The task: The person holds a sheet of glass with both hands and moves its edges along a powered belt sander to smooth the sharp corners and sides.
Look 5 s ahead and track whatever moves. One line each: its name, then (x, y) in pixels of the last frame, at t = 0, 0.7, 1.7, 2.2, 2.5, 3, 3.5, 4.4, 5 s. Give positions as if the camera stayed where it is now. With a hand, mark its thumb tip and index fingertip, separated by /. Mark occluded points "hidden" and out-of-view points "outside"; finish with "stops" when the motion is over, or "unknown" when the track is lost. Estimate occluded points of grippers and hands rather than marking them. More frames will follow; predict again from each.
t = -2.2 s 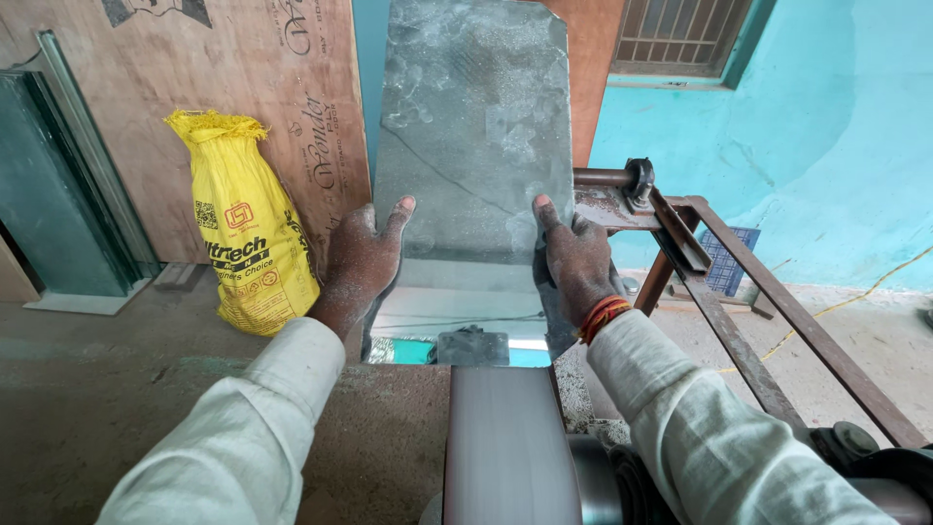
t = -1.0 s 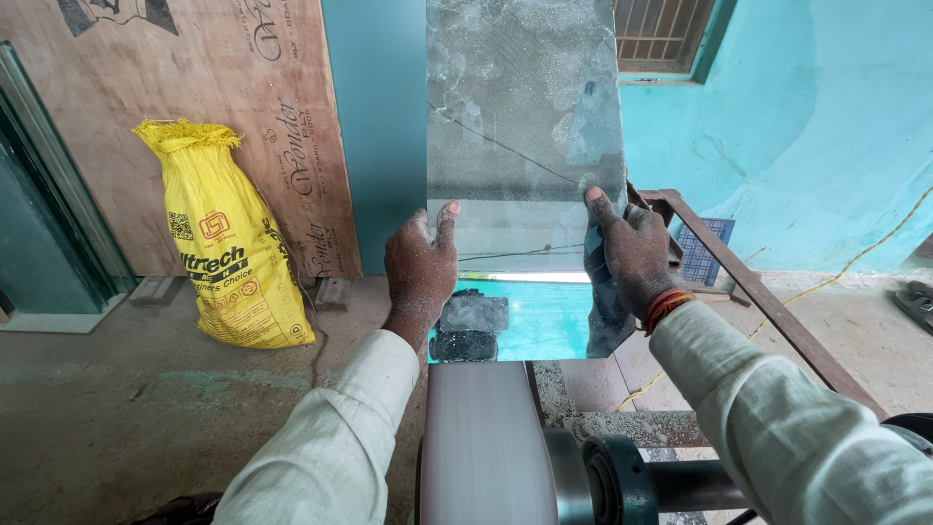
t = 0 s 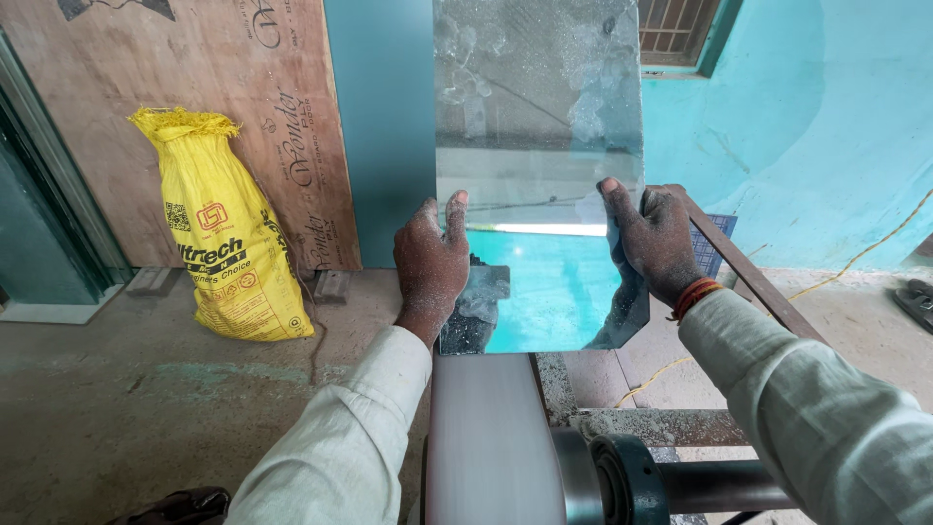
blue reflective glass sheet: (538, 143) (528, 130) (415, 141) (450, 187) (496, 207) (531, 183) (477, 232) (498, 128) (564, 120)
left hand: (463, 193)/(443, 217) (448, 189)/(437, 218) (339, 205)/(335, 226) (379, 220)/(374, 248) (423, 224)/(403, 241) (461, 214)/(438, 232) (405, 243)/(393, 267) (415, 191)/(395, 215) (472, 187)/(448, 217)
right hand: (607, 186)/(618, 232) (595, 176)/(610, 221) (490, 190)/(507, 239) (521, 214)/(525, 255) (560, 219)/(570, 259) (604, 203)/(606, 244) (543, 229)/(554, 264) (583, 191)/(580, 232) (641, 189)/(642, 239)

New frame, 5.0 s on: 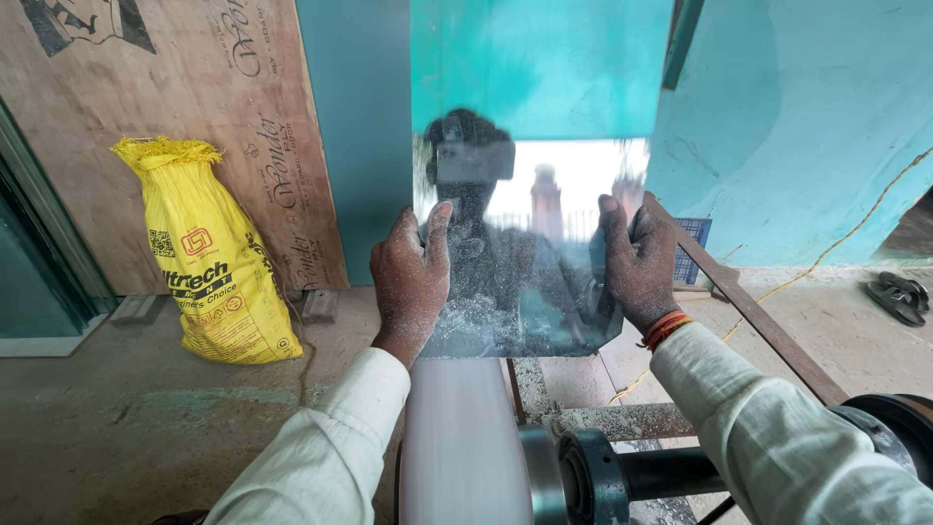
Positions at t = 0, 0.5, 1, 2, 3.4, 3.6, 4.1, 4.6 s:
blue reflective glass sheet: (531, 143) (413, 165) (413, 186) (484, 198) (515, 103) (517, 154) (410, 183) (376, 213)
left hand: (447, 208)/(427, 237) (334, 229)/(334, 256) (336, 233)/(335, 254) (403, 233)/(395, 260) (458, 293)/(422, 253) (417, 216)/(355, 153) (339, 221)/(335, 239) (318, 237)/(308, 248)
right hand: (606, 204)/(612, 250) (497, 206)/(504, 250) (497, 213)/(497, 255) (556, 226)/(555, 263) (451, 186)/(442, 170) (494, 202)/(480, 193) (464, 212)/(459, 233) (440, 218)/(447, 252)

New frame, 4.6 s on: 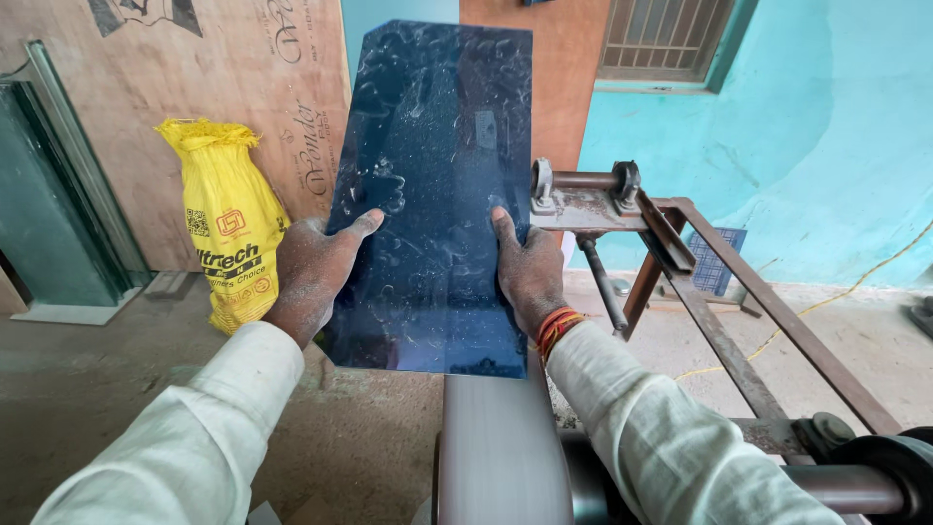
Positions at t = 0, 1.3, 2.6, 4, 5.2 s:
blue reflective glass sheet: (434, 197) (479, 199) (524, 207) (597, 155) (449, 235)
left hand: (378, 217)/(364, 228) (426, 224)/(407, 239) (468, 232)/(427, 246) (515, 208)/(489, 221) (388, 254)/(374, 269)
right hand: (498, 205)/(499, 241) (548, 217)/(548, 261) (587, 221)/(588, 264) (673, 213)/(672, 270) (522, 233)/(529, 274)

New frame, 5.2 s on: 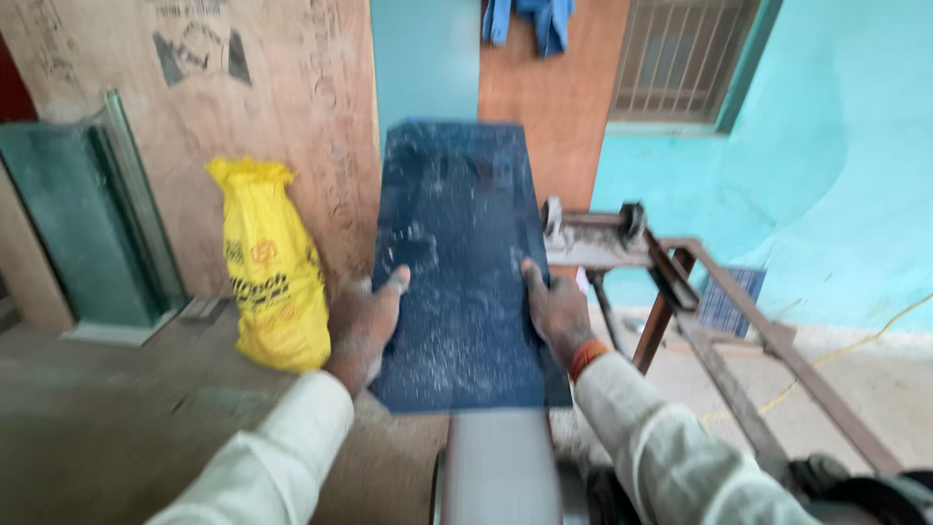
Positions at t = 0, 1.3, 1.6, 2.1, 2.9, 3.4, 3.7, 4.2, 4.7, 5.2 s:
blue reflective glass sheet: (461, 260) (472, 241) (484, 237) (467, 209) (453, 194) (441, 191) (435, 184) (442, 190) (462, 230) (479, 257)
left hand: (405, 275)/(394, 289) (434, 244)/(421, 275) (458, 252)/(443, 267) (452, 252)/(435, 255) (455, 249)/(434, 259) (458, 256)/(449, 256) (453, 255)/(448, 255) (448, 250)/(435, 243) (452, 258)/(428, 279) (451, 272)/(437, 299)
right hand: (526, 258)/(534, 297) (564, 254)/(595, 306) (591, 238)/(619, 286) (600, 212)/(612, 259) (586, 201)/(611, 246) (583, 193)/(605, 232) (594, 175)/(597, 232) (580, 177)/(591, 234) (573, 201)/(596, 250) (565, 229)/(587, 278)

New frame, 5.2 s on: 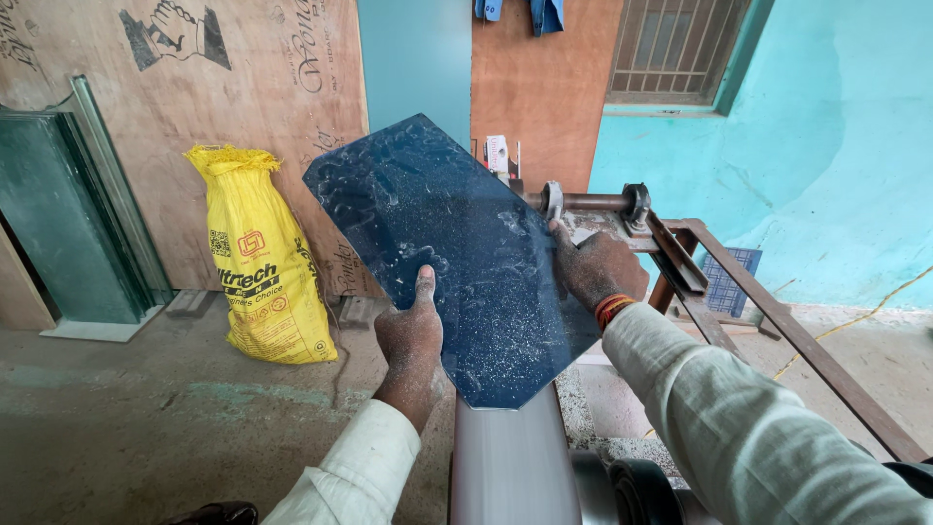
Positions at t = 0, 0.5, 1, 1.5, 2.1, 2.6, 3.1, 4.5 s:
blue reflective glass sheet: (459, 255) (446, 207) (428, 168) (445, 224) (459, 261) (431, 149) (461, 119) (356, 298)
left hand: (429, 271)/(416, 300) (420, 245)/(405, 262) (415, 231)/(416, 259) (414, 256)/(407, 287) (408, 273)/(403, 308) (389, 224)/(409, 276) (201, 47)/(243, 99) (212, 257)/(192, 295)
right hand: (550, 223)/(575, 275) (566, 190)/(587, 253) (584, 171)/(596, 232) (564, 198)/(584, 249) (555, 231)/(574, 279) (654, 241)/(612, 233) (715, 217)/(645, 215) (508, 264)/(529, 294)

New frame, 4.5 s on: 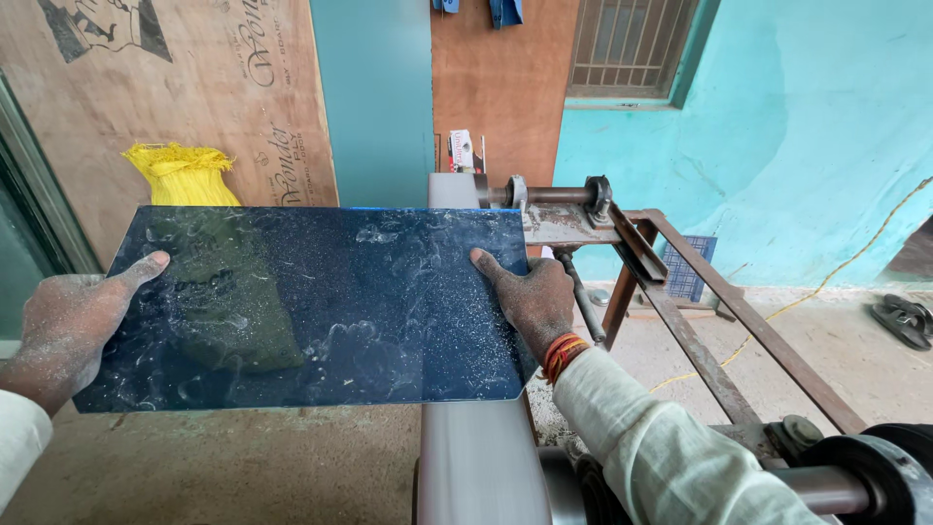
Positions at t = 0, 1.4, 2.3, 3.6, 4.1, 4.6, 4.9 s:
blue reflective glass sheet: (318, 303) (310, 307) (333, 287) (341, 294) (323, 291) (364, 293) (393, 282)
left hand: (160, 265)/(139, 307) (143, 274)/(123, 318) (166, 247)/(147, 294) (178, 255)/(160, 300) (163, 253)/(139, 304) (211, 258)/(189, 294) (235, 245)/(212, 287)
right hand: (474, 262)/(498, 292) (466, 258)/(488, 287) (499, 246)/(523, 268) (500, 253)/(511, 273) (487, 256)/(510, 282) (519, 259)/(550, 298) (542, 256)/(591, 259)

